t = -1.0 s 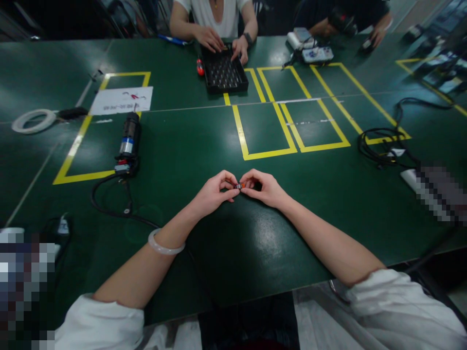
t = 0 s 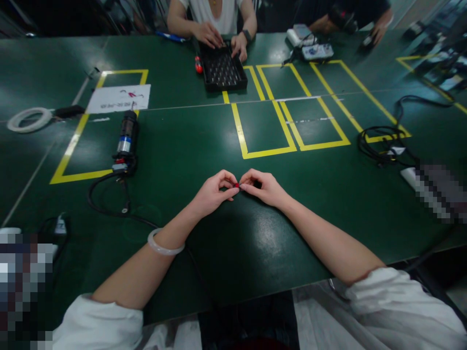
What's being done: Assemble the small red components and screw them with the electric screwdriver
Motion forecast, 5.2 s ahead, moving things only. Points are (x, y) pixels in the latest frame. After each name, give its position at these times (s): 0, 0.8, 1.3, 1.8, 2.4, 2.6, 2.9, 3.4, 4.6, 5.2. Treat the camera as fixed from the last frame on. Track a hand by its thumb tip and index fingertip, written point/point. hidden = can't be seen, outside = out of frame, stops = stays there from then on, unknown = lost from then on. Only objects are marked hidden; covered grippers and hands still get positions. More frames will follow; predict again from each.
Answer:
black electric screwdriver with blue label: (125, 141) (125, 141) (125, 141) (125, 141) (159, 141) (168, 141) (180, 141) (236, 158) (202, 145) (105, 143)
left hand: (242, 191)/(236, 184) (241, 187)/(237, 182) (240, 190)/(235, 182) (219, 172)/(217, 166) unknown

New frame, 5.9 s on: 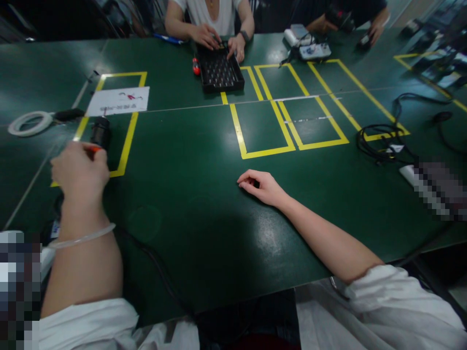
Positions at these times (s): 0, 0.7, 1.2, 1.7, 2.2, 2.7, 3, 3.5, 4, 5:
left hand: (139, 148)/(137, 141) (238, 187)/(240, 169) (239, 185)/(236, 186) (240, 191)/(236, 185) (239, 191)/(236, 184) (240, 191)/(235, 184) (240, 190)/(236, 183) (239, 191)/(235, 184) (239, 191)/(234, 184) (238, 188)/(244, 179)

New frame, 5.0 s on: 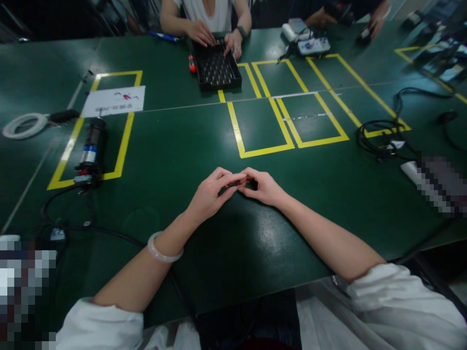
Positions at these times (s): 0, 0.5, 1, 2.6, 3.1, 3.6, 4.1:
black electric screwdriver with blue label: (92, 151) (92, 151) (92, 151) (106, 148) (190, 147) (227, 160) (232, 158)
left hand: (236, 188)/(242, 179) (236, 183)/(236, 180) (238, 187)/(234, 181) (138, 166)/(115, 164) (203, 174)/(188, 154) (231, 190)/(223, 163) (233, 192)/(227, 166)

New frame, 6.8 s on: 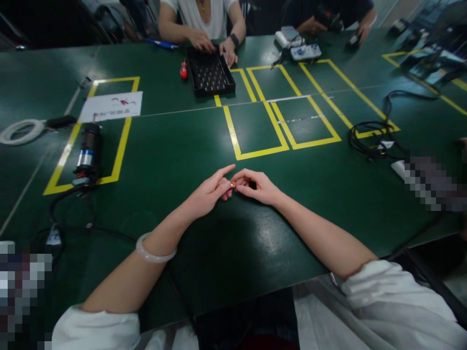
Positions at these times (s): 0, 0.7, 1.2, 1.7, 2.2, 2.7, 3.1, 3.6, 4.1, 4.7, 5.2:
left hand: (233, 183)/(236, 168) (235, 185)/(233, 185) (236, 188)/(232, 183) stops

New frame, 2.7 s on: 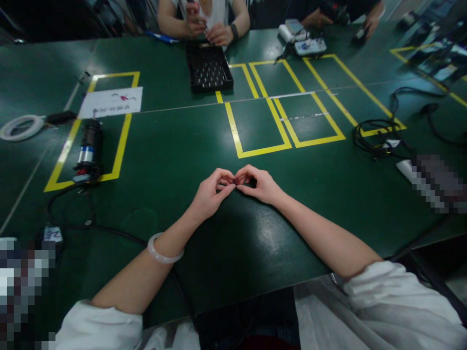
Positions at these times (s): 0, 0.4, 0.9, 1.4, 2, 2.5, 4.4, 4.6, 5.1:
black electric screwdriver with blue label: (88, 150) (88, 150) (88, 150) (88, 150) (88, 150) (88, 150) (117, 148) (154, 146) (220, 158)
left hand: (235, 186)/(233, 181) (237, 187)/(234, 181) (235, 187)/(232, 179) (235, 187)/(233, 180) (234, 185)/(232, 179) (234, 185)/(232, 179) (146, 166)/(120, 159) (176, 170)/(155, 157) (226, 191)/(218, 163)

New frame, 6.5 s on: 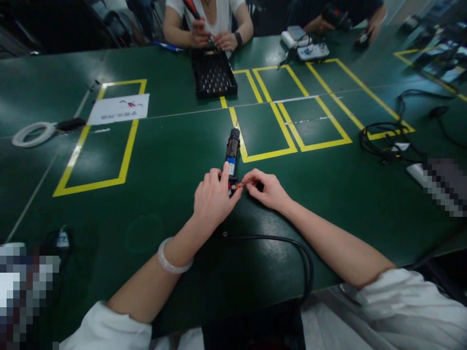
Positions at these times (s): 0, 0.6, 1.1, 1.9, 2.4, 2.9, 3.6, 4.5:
black electric screwdriver with blue label: (232, 160) (168, 158) (88, 155) (90, 158) stops
left hand: (239, 187)/(229, 164) (175, 184)/(161, 164) (106, 176)/(79, 173) (243, 195)/(247, 178) (240, 187)/(240, 190) (242, 192)/(238, 186) stops
right hand: (249, 188)/(243, 186) (247, 187)/(243, 185) (246, 187)/(242, 187) (241, 199)/(238, 190) (241, 194)/(242, 187) (243, 191)/(243, 189) stops

